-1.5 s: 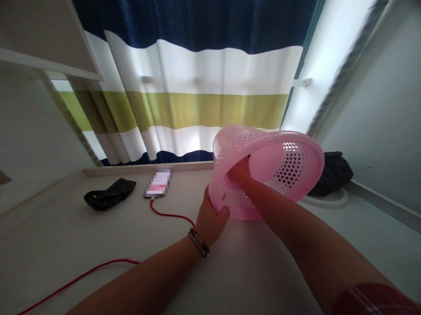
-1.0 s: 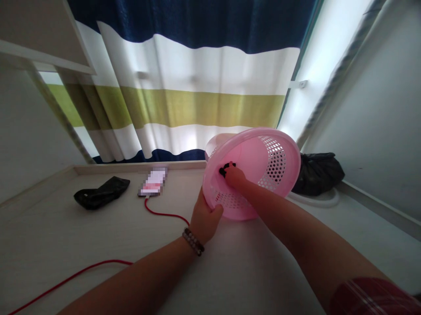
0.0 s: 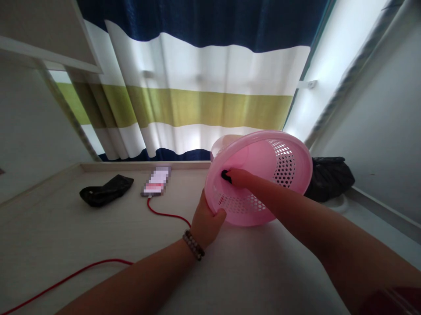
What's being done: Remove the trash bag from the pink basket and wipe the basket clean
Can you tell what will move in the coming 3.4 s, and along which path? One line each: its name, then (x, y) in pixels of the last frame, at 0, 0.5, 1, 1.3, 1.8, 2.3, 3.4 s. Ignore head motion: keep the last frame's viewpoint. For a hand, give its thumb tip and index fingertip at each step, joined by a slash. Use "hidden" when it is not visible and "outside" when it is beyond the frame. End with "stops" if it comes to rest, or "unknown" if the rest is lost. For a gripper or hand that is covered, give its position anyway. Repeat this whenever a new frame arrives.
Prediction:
small black wiping cloth: (226, 176) (226, 181) (227, 180) (227, 182) (228, 186) (226, 175) (227, 178)
right hand: (229, 181)/(226, 176) (230, 189)/(224, 182) (227, 183)/(227, 179) (227, 174)/(224, 174) (232, 196)/(233, 189) (228, 173)/(228, 173) (227, 176)/(229, 177)

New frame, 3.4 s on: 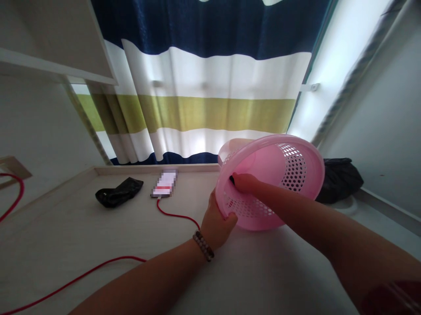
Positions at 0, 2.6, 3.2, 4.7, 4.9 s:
right hand: (233, 178)/(235, 179) (232, 177)/(233, 177) (237, 199)/(234, 189) (233, 184)/(232, 181) (231, 179)/(231, 177)

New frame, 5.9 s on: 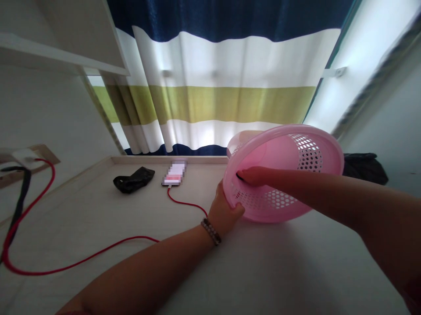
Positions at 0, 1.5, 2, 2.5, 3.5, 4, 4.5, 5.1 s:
small black wiping cloth: (239, 177) (242, 185) (243, 172) (243, 169) (243, 175) hidden hidden (237, 172)
right hand: (242, 177)/(237, 177) (244, 190)/(240, 185) (246, 175)/(241, 170) (242, 170)/(245, 171) (243, 178)/(244, 177) unknown

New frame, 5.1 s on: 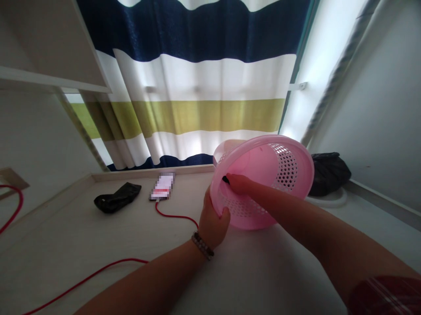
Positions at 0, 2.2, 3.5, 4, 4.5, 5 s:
pink plastic basket: (262, 181) (262, 180) (254, 178) (259, 176) stops
small black wiping cloth: (226, 179) (228, 184) hidden (231, 190) stops

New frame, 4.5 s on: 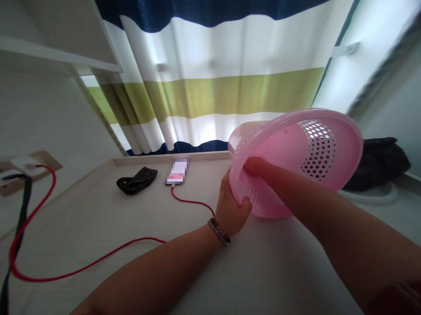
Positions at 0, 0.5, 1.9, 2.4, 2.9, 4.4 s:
small black wiping cloth: (247, 178) (246, 177) (247, 178) (247, 172) (246, 166) (247, 178)
right hand: (245, 164)/(242, 166) (248, 184)/(249, 178) (253, 189)/(249, 184) unknown

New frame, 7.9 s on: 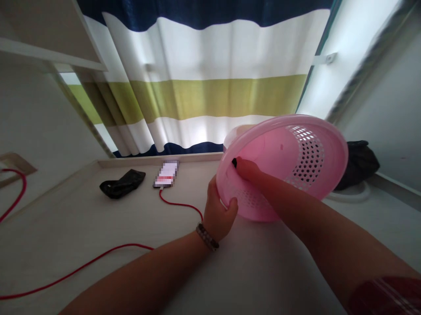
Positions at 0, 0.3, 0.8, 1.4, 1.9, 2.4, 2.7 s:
pink plastic basket: (280, 167) (276, 169) (281, 178) (272, 172) stops
small black wiping cloth: (234, 163) (232, 165) (238, 189) (232, 172) (232, 177) (233, 181) (231, 173)
left hand: (232, 199)/(220, 176) (232, 198)/(221, 176) (237, 207)/(222, 179) (231, 205)/(221, 178) stops
right hand: (234, 163)/(237, 166) (232, 166)/(235, 166) (241, 195)/(239, 189) (231, 171)/(232, 170) unknown

